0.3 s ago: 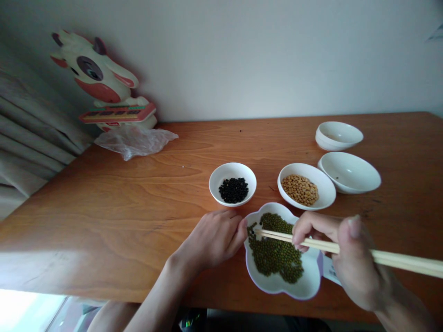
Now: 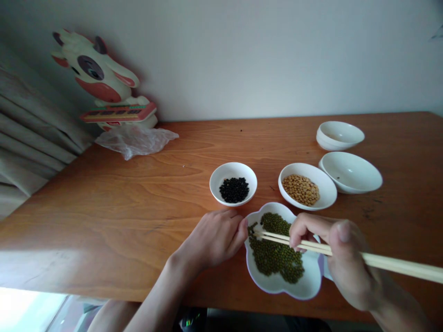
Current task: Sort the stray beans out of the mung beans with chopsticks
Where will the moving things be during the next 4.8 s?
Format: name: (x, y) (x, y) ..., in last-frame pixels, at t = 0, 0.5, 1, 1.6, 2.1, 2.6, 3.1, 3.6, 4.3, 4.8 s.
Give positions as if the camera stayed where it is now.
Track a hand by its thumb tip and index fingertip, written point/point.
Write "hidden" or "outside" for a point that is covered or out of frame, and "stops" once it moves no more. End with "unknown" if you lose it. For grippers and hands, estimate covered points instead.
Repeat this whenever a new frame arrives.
pair of wooden chopsticks: (354, 256) (349, 257) (354, 247) (354, 245) (354, 245) (355, 242) stops
right hand: (333, 230)/(301, 258) (320, 231)/(298, 260) (360, 219)/(311, 249) (347, 218)/(303, 247) (344, 217)/(297, 245) (345, 212)/(302, 247) (363, 213)/(309, 245) (354, 210)/(308, 244) (354, 211)/(307, 246) (377, 208)/(315, 247)

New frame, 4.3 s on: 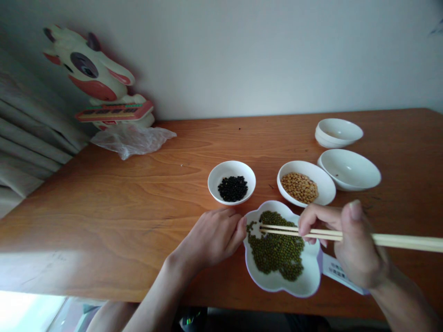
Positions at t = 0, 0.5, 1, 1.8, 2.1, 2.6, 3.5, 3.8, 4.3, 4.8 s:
pair of wooden chopsticks: (354, 237) (356, 238) (370, 213) (360, 229) (351, 225) (349, 227) (346, 236) (347, 236) (346, 242) (347, 244)
right hand: (353, 208)/(306, 243) (376, 204)/(314, 244) outside/(292, 201) (347, 195)/(305, 234) (340, 194)/(302, 234) (347, 193)/(304, 236) (328, 207)/(298, 247) (329, 206)/(298, 247) (318, 216)/(298, 251) (334, 216)/(299, 252)

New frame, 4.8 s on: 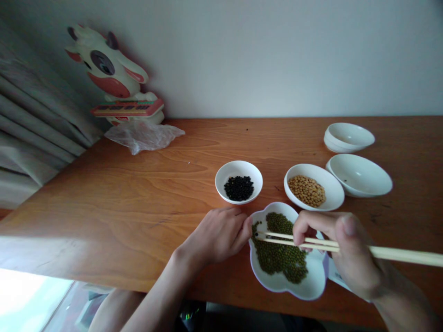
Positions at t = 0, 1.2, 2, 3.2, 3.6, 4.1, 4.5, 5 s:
pair of wooden chopsticks: (356, 249) (355, 252) (351, 260) (354, 262) (360, 261) (357, 221) (357, 222) (398, 267)
right hand: (344, 220)/(305, 255) (301, 238)/(304, 245) (291, 235)/(296, 249) (323, 235)/(305, 257) (330, 229)/(307, 254) (410, 190)/(316, 213) outside/(337, 226) (355, 229)/(333, 252)

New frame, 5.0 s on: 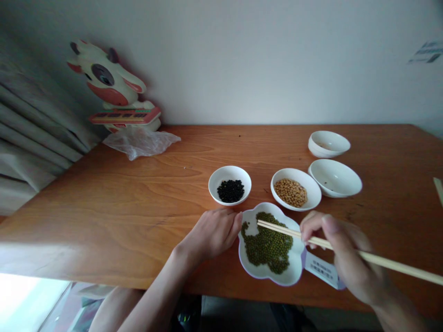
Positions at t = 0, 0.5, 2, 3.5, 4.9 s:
pair of wooden chopsticks: (352, 252) (331, 264) (330, 264) (343, 241) (360, 295)
left hand: (242, 219)/(236, 229) (243, 216)/(239, 227) (244, 218)/(239, 228) (241, 217)/(240, 225) (239, 247)/(232, 265)
right hand: (322, 223)/(307, 243) (282, 232)/(286, 251) (285, 240)/(290, 261) (344, 219)/(323, 242) (338, 265)/(322, 275)

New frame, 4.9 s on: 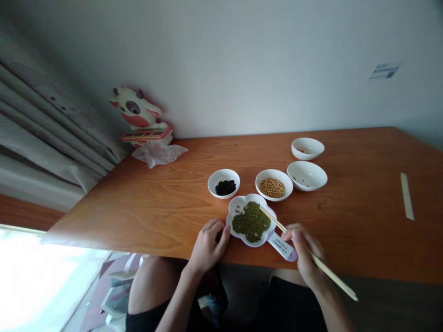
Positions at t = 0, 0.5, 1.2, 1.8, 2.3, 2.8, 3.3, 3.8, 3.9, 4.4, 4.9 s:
pair of wooden chopsticks: (308, 254) (319, 246) (313, 244) (316, 240) (318, 238) (318, 241) (316, 244) (314, 247) (314, 247) (316, 244) (316, 258)
flower-shaped handled dish of mung beans: (251, 220) (250, 220) (249, 220) (242, 223) (239, 222) (244, 219) (246, 220) (252, 230) (253, 229) (255, 229) (260, 234)
left hand: (229, 227)/(224, 241) (245, 247)/(246, 270) (264, 245)/(275, 254) (223, 243)/(223, 238) (216, 236)/(212, 228) (215, 219)/(214, 220) (217, 221)/(215, 221) (221, 219)/(217, 219) (221, 219)/(217, 220) (221, 225)/(220, 224) (221, 235)/(222, 234)
right hand: (294, 235)/(286, 244) (311, 232)/(299, 227) (302, 231)/(294, 221) unknown

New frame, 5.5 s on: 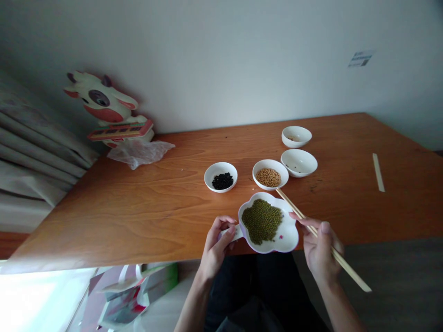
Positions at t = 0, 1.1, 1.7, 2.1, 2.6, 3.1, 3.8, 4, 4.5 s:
pair of wooden chopsticks: (323, 240) (311, 238) (314, 240) (305, 238) (303, 235) (306, 232) (307, 236) (306, 237) (312, 236)
flower-shaped handled dish of mung beans: (268, 222) (261, 223) (262, 224) (257, 221) (256, 222) (256, 221) (256, 222) stops
right hand: (320, 226)/(300, 222) (304, 225)/(292, 220) (301, 228)/(293, 220) (291, 227)/(287, 216) (289, 225)/(286, 214) stops

